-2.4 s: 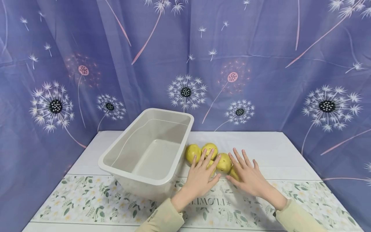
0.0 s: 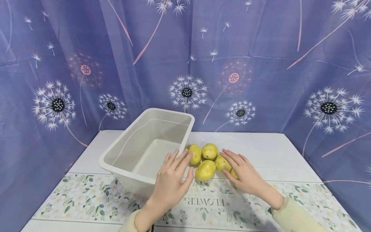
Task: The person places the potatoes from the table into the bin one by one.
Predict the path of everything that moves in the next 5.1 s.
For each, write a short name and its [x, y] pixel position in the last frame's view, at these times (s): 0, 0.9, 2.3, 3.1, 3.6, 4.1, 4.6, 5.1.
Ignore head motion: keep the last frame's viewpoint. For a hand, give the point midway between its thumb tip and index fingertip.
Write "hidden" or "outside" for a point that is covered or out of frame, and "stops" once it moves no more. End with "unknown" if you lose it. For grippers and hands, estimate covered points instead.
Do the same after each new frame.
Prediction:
left hand: [195, 161] [168, 163] [129, 149] [127, 150] [126, 151] [127, 152] [128, 154] [128, 154]
right hand: [224, 162] [217, 164] [208, 167] [205, 172] stops

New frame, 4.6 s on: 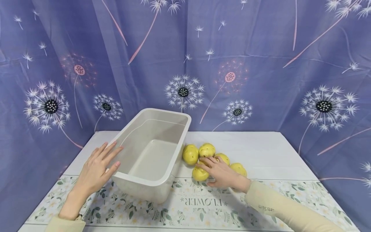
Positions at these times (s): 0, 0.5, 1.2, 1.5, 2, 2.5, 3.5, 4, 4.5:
yellow potato: [201, 172] [201, 172] [201, 172] [201, 172] [202, 172] [203, 171] [207, 165] [208, 160] [206, 156]
right hand: [203, 175] [202, 174] [201, 174] [202, 174] [203, 174] [204, 174] [209, 167] [210, 163] [209, 158]

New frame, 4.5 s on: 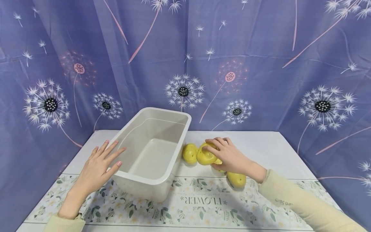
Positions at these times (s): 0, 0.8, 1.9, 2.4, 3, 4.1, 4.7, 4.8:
yellow potato: [207, 155] [200, 148] [187, 139] [180, 137] [174, 135] [164, 129] [160, 128] [159, 128]
right hand: [209, 157] [203, 151] [189, 142] [183, 139] [176, 137] [165, 132] [161, 130] [160, 130]

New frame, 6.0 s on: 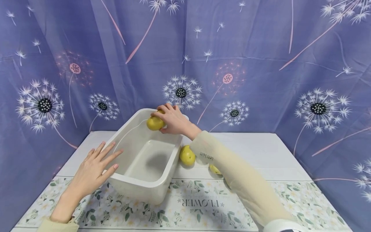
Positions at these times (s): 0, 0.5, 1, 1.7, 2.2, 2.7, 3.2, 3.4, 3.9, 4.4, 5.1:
yellow potato: [156, 121] [158, 118] [159, 118] [159, 119] [148, 169] stops
right hand: [157, 123] [159, 119] [160, 119] [161, 120] [161, 118] [167, 119] [171, 119] [172, 120] [176, 125] [179, 130] [186, 136]

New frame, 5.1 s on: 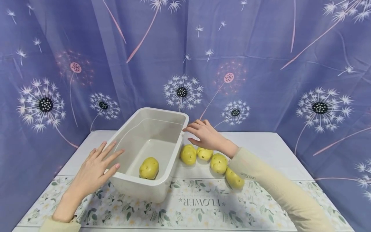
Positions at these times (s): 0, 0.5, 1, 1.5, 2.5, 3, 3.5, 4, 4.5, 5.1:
right hand: [187, 136] [191, 140] [194, 142] [196, 144] [194, 146] [192, 151] [191, 153] [190, 155] stops

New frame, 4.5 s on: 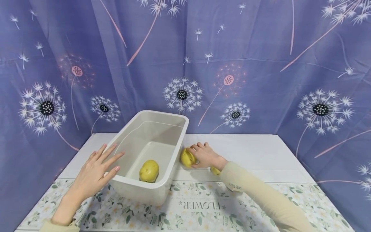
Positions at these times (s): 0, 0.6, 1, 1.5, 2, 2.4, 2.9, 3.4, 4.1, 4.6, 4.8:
yellow potato: [188, 157] [187, 157] [188, 157] [188, 157] [188, 158] [188, 158] [188, 159] [188, 160] [192, 158] [195, 156] [196, 155]

